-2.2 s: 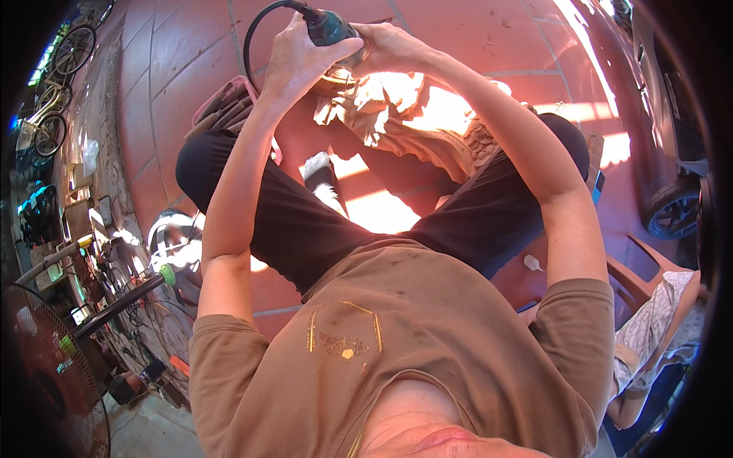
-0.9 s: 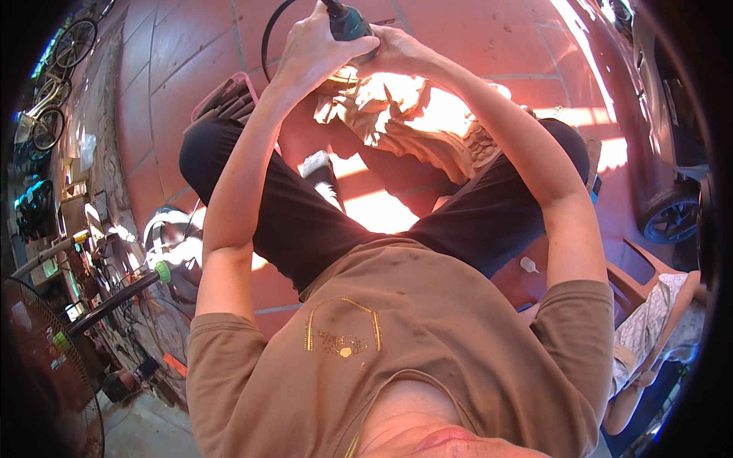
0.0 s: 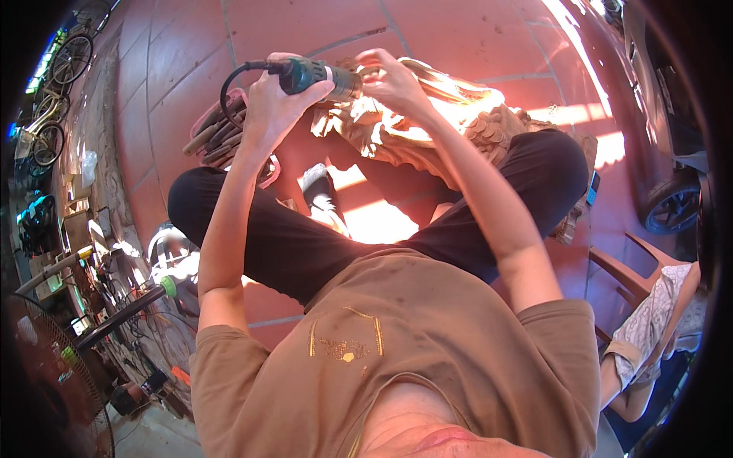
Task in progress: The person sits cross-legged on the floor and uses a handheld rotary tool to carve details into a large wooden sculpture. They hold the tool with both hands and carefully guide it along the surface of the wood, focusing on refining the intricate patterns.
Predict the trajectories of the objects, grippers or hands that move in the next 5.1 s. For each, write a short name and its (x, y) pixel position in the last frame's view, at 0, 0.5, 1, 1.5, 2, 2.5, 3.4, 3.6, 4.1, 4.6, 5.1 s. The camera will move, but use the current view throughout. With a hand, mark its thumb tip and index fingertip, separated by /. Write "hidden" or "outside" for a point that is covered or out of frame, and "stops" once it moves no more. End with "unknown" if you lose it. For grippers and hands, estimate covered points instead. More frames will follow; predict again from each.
green corded rotary tool: (318, 79) (318, 117) (326, 148) (320, 136) (323, 144) (329, 143) (328, 141) (326, 139) (325, 137) (327, 139) (323, 146)
left hand: (327, 83)/(300, 65) (333, 136)/(305, 97) (333, 191)/(313, 148) (318, 224)/(334, 188) (307, 132)/(307, 114) (323, 146)/(324, 128) (324, 144)/(323, 123) (320, 141)/(322, 122) (323, 140)/(319, 120) (324, 139)/(325, 117) (321, 149)/(321, 128)
right hand: (360, 85)/(363, 60) (358, 84)/(328, 103) (344, 111)/(336, 118) (342, 103)/(333, 111) (342, 106)/(336, 112) (343, 109)/(337, 116) (343, 106)/(336, 111) (341, 105)/(335, 110) (339, 104)/(332, 108) (345, 105)/(336, 110) (339, 114)/(331, 119)

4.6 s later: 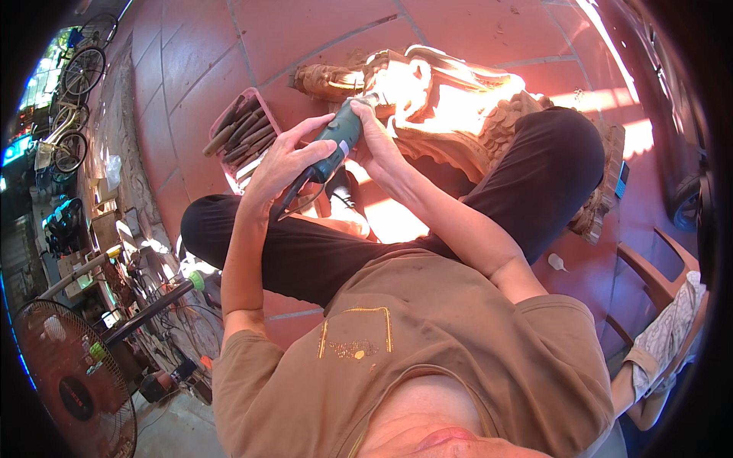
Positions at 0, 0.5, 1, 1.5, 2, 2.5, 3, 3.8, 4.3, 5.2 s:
green corded rotary tool: (337, 140) (333, 146) (335, 139) (333, 146) (326, 140) (320, 128) (313, 122) stops
left hand: (330, 143)/(332, 118) (327, 153)/(330, 129) (327, 143)/(330, 120) (326, 151)/(329, 127) (286, 135)/(297, 117) (310, 252)/(324, 216) (327, 147)/(286, 105) (323, 129)/(292, 112) (324, 131)/(296, 111) (324, 138)/(297, 116)
right hand: (354, 103)/(347, 108) (348, 113)/(343, 117) (351, 103)/(345, 107) (349, 110)/(343, 115) (348, 103)/(342, 111) (347, 94)/(338, 104) (346, 90)/(332, 100) (340, 86)/(325, 98) stops

